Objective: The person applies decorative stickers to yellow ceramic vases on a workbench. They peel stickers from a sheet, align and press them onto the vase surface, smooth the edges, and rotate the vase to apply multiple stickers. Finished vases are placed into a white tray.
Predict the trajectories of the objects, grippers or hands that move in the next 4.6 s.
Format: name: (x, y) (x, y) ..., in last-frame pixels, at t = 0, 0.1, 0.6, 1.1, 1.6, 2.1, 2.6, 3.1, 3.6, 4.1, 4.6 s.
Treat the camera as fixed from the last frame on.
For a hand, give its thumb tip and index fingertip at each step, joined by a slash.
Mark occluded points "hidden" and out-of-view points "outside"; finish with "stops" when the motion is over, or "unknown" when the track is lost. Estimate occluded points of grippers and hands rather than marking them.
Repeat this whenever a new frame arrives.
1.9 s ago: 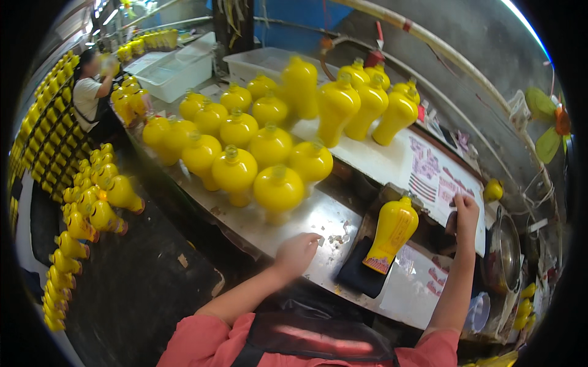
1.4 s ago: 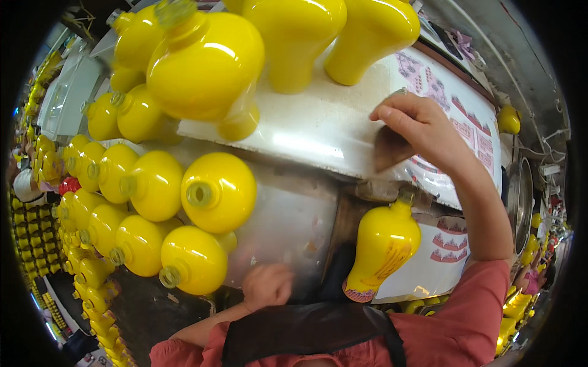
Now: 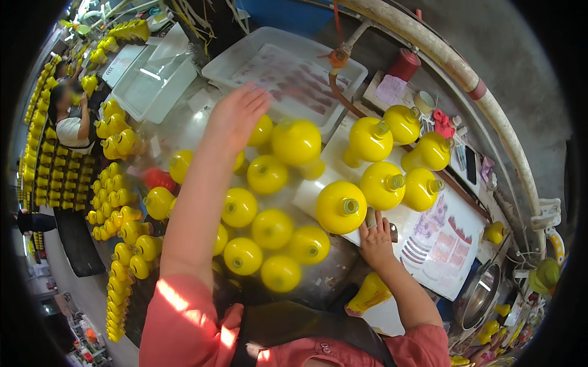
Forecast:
left hand: (241, 92)/(252, 92) (261, 72)/(266, 80) (262, 71)/(270, 73) (254, 74)/(249, 74) (229, 78)/(226, 79) (230, 82)/(226, 85) (232, 84)/(229, 86) (232, 84)/(230, 86) (231, 83)/(229, 85) (239, 74)/(237, 78) (241, 71)/(241, 76)
right hand: (362, 241)/(363, 217) (364, 239)/(362, 217) (365, 243)/(360, 226) (365, 255)/(363, 241) (362, 254)/(362, 243) (360, 235)/(361, 229) (359, 240)/(363, 238) (360, 243)/(362, 239) (355, 247)/(357, 241) (354, 250)/(357, 243) (354, 253)/(356, 245)

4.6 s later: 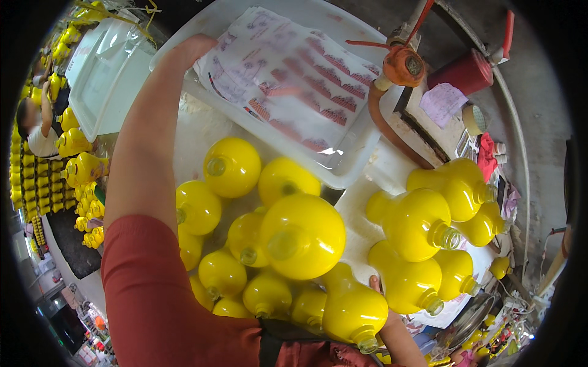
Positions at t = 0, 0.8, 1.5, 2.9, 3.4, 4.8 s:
stack of white decal sheets with pink and purple patterns: (288, 79) (287, 78) (283, 72) (252, 65) (233, 68) (99, 302)
left hand: (219, 46)/(220, 52) (221, 49)/(220, 42) (223, 42)/(223, 34) (203, 35)/(206, 24) (183, 37)/(184, 29) (31, 208)/(21, 189)
right hand: (358, 291)/(362, 281) (358, 292)/(362, 281) (360, 294)/(365, 282) (365, 291)/(369, 273) (365, 286)/(372, 268) (376, 276)/(377, 256)

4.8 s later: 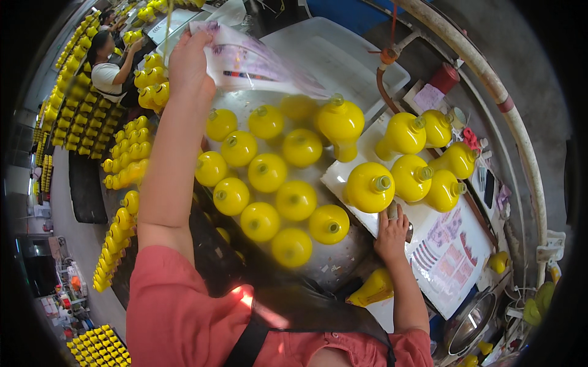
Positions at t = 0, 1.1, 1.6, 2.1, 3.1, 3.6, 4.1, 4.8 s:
stack of white decal sheets with pink and purple patterns: (253, 64) (208, 51) (232, 164) (285, 176) (275, 181) (276, 185) (276, 184) (266, 182)
left hand: (211, 33)/(209, 24) outside (134, 107)/(148, 85) (201, 157)/(208, 149) (209, 160)/(212, 153) (208, 159)/(214, 155) (203, 164)/(206, 151) (196, 145)/(199, 142)
right hand: (382, 232)/(384, 205) (278, 144)/(253, 152) (314, 194)/(311, 166) (345, 209)/(347, 187) (221, 136)/(211, 122) (219, 131)/(217, 128) (216, 135)/(220, 133) (200, 142)/(210, 141)

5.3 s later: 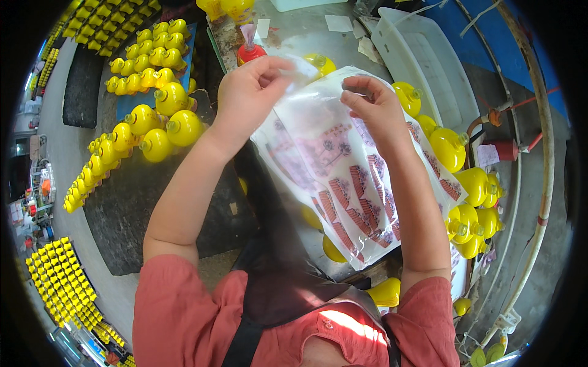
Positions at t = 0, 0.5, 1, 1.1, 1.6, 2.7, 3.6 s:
left hand: (289, 82)/(290, 71) (321, 140)/(326, 111) (313, 150)/(322, 128) (320, 170)/(333, 152) (330, 214)/(352, 194) (337, 259)/(362, 237) (330, 245)/(340, 214)
right hand: (342, 94)/(343, 85) (364, 107)/(364, 91) (396, 148)/(387, 125) (401, 184)/(392, 161) (387, 255)/(385, 233) (376, 258)/(374, 236) (365, 264)/(362, 240)

